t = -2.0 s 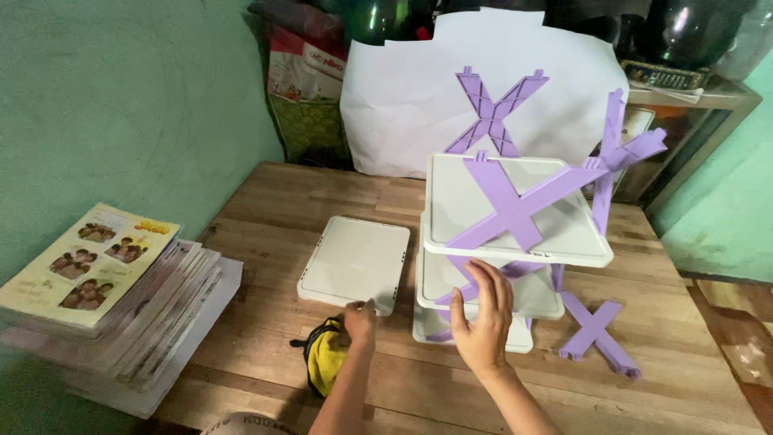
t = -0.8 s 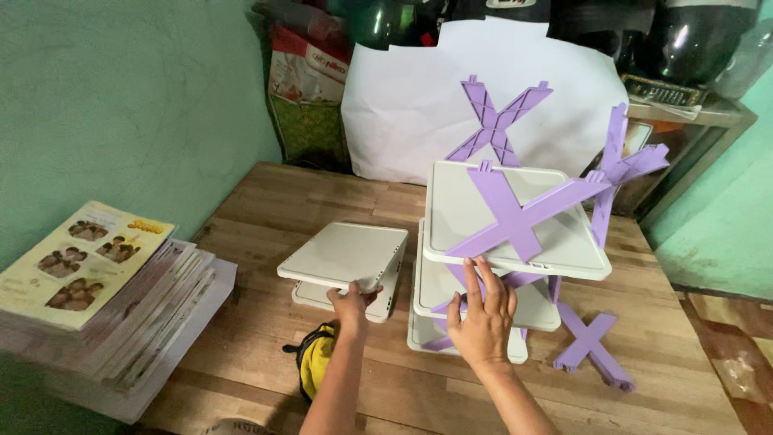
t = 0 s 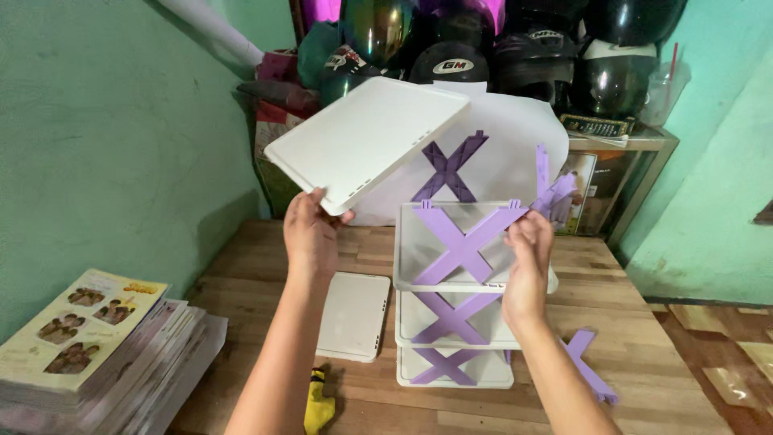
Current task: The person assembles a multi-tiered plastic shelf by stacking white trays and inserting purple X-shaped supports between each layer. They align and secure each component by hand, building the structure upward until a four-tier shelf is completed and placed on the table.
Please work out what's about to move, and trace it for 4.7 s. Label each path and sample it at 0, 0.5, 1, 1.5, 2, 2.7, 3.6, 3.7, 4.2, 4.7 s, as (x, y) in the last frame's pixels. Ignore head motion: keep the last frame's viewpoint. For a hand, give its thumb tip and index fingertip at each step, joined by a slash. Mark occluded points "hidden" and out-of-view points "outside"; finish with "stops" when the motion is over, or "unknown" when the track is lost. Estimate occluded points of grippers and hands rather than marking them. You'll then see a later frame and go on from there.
white plastic tray: (367, 139) (477, 138) (486, 156) (489, 165) stops
left hand: (316, 189)/(324, 193) (387, 172)/(394, 172) (392, 174)/(402, 174) (396, 180)/(406, 186) (411, 184)/(454, 204) (423, 195)/(445, 212) (452, 198)/(439, 202) (451, 197)/(436, 198) (413, 196)/(440, 207) (414, 195)/(436, 208)
right hand: (520, 230)/(525, 212) (545, 197)/(494, 198) (548, 191)/(498, 190) (523, 189)/(501, 204) (524, 187)/(495, 194) (520, 194)/(492, 204) (531, 192)/(503, 193) (531, 191)/(503, 193) (495, 198)/(488, 211) (520, 210)/(498, 212)

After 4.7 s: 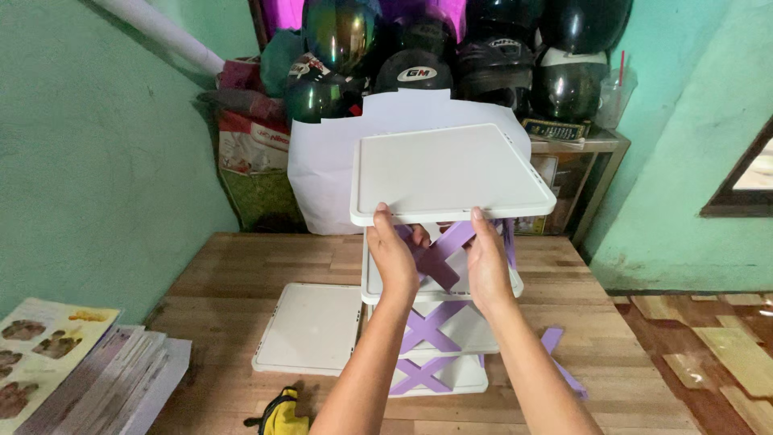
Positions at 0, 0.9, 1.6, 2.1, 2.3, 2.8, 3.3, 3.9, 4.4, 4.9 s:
white plastic tray: (444, 172) (447, 177) (446, 179) (460, 183) stops
white and purple tiered shelf: (436, 308) (436, 301) (439, 306) (446, 310) (444, 308) (445, 314) (445, 314) (446, 318) stops
left hand: (377, 204)/(400, 217) (357, 183)/(384, 205) (330, 218)/(339, 215) (353, 212)/(386, 207) (358, 212)/(382, 204) (378, 212)/(391, 220) (387, 217)/(398, 217) (391, 218)/(400, 230) (387, 220)/(400, 232) (393, 215)/(409, 222)
right hand: (480, 217)/(460, 219) (511, 225)/(509, 210) (451, 265)/(478, 254) (437, 268)/(454, 262) (480, 249)/(505, 220) (530, 226)/(502, 223) (544, 223)/(492, 218) (546, 212)/(496, 216) (525, 213)/(491, 226) (530, 216)/(488, 225)

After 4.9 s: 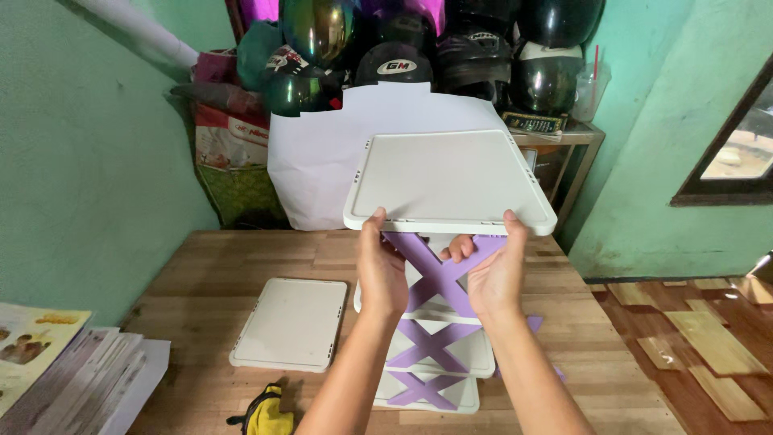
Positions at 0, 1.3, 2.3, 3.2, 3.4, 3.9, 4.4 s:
white and purple tiered shelf: (432, 323) (426, 309) (430, 315) (428, 316) (424, 314) (427, 306) (433, 302)
left hand: (374, 212)/(391, 219) (396, 213)/(413, 234) (421, 216)/(412, 228) (376, 210)/(411, 224) (358, 196)/(395, 210) (329, 161)/(361, 187) (305, 206)/(316, 206)
right hand: (514, 211)/(472, 220) (505, 220)/(466, 248) (473, 220)/(470, 237) (518, 218)/(462, 223) (530, 239)/(490, 216) (493, 242)/(510, 217) (454, 249)/(470, 245)

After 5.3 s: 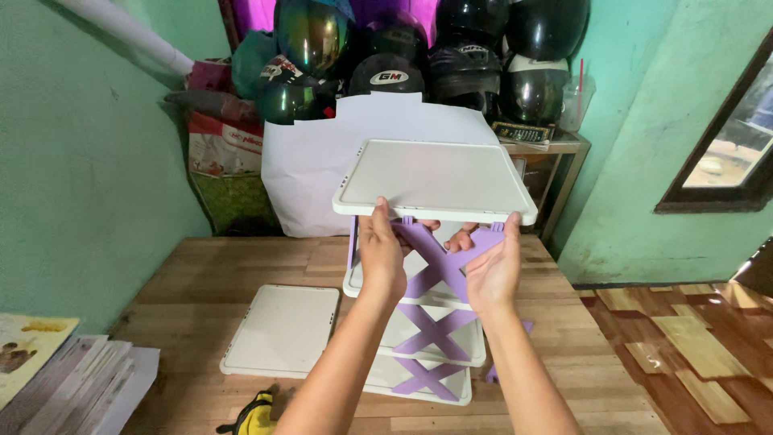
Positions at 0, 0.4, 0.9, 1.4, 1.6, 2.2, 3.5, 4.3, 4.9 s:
white plastic tray: (435, 178) (434, 176) (432, 177) (431, 179) (430, 180) (432, 185) (430, 182) (418, 173) (418, 173)
left hand: (378, 196)/(401, 198) (372, 195)/(390, 197) (372, 199)/(390, 201) (380, 197)/(408, 211) (393, 192)/(423, 216) (399, 199)/(423, 224) (396, 200)/(421, 221) (451, 268)/(428, 265) (447, 269)/(426, 266)
right hand: (522, 216)/(479, 216) (521, 213)/(472, 226) (522, 210)/(470, 227) (511, 207)/(469, 233) (507, 205)/(468, 233) (505, 212)/(464, 229) (499, 209)/(462, 216) (545, 354)/(544, 342) (530, 376)/(537, 363)

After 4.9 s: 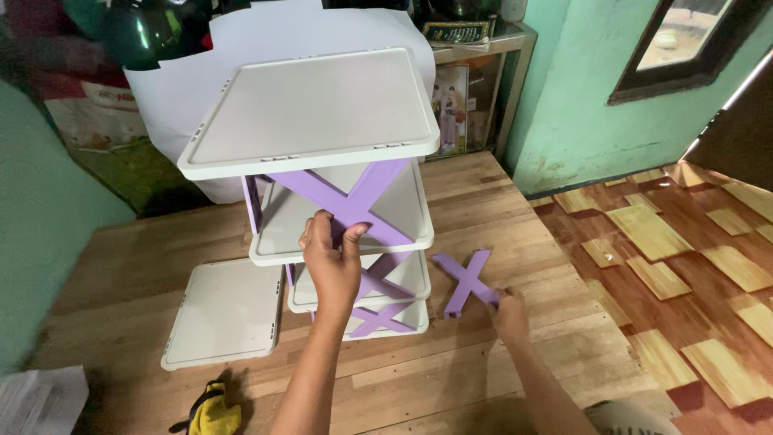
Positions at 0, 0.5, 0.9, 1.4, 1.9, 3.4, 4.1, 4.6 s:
purple X-shaped support: (467, 277) (497, 233) (520, 121) (283, 20) (275, 39) (211, 48) (218, 23) (213, 34)
left hand: (367, 221)/(344, 221) (366, 223)/(336, 214) (336, 208)/(316, 183) (271, 127)/(270, 107) (278, 141)/(276, 125) (324, 166)/(255, 96) (334, 162)/(275, 98) (326, 156)/(274, 101)
right hand: (488, 303)/(494, 289) (502, 267)/(511, 257) (524, 188)/(550, 164) (394, 121)/(409, 87) (401, 119)/(404, 93) (372, 144)/(400, 86) (359, 152)/(396, 87) (362, 149)/(398, 92)

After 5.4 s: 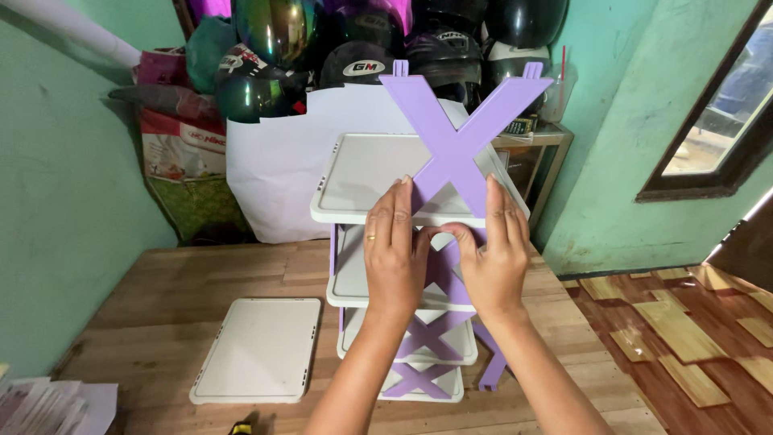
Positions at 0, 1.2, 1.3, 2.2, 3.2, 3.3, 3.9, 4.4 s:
white plastic tray: (411, 174) (404, 178) (405, 182) (383, 183) (415, 179) (411, 179) (422, 188) (422, 188)
white and purple tiered shelf: (411, 312) (402, 308) (404, 311) (407, 299) (418, 308) (415, 309) (423, 334) (423, 334)
purple X-shaped support: (453, 155) (457, 142) (462, 146) (446, 141) (507, 118) (494, 119) (515, 115) (515, 115)
purple X-shaped support: (496, 358) (496, 358) (496, 358) (501, 352) (570, 275) (591, 260) (497, 148) (454, 160)
left hand: (432, 225)/(404, 179) (317, 205)/(308, 201) (324, 211)/(313, 208) (331, 265)/(311, 233) (437, 277)/(390, 269) (443, 275)/(395, 273) (388, 203)/(391, 199) (382, 212)/(382, 201)
right hand: (451, 222)/(496, 179) (451, 245)/(479, 216) (457, 244)/(481, 219) (519, 379)/(527, 358) (562, 317)/(573, 309) (573, 306)/(590, 293) (480, 213)/(510, 181) (483, 206)/(486, 182)

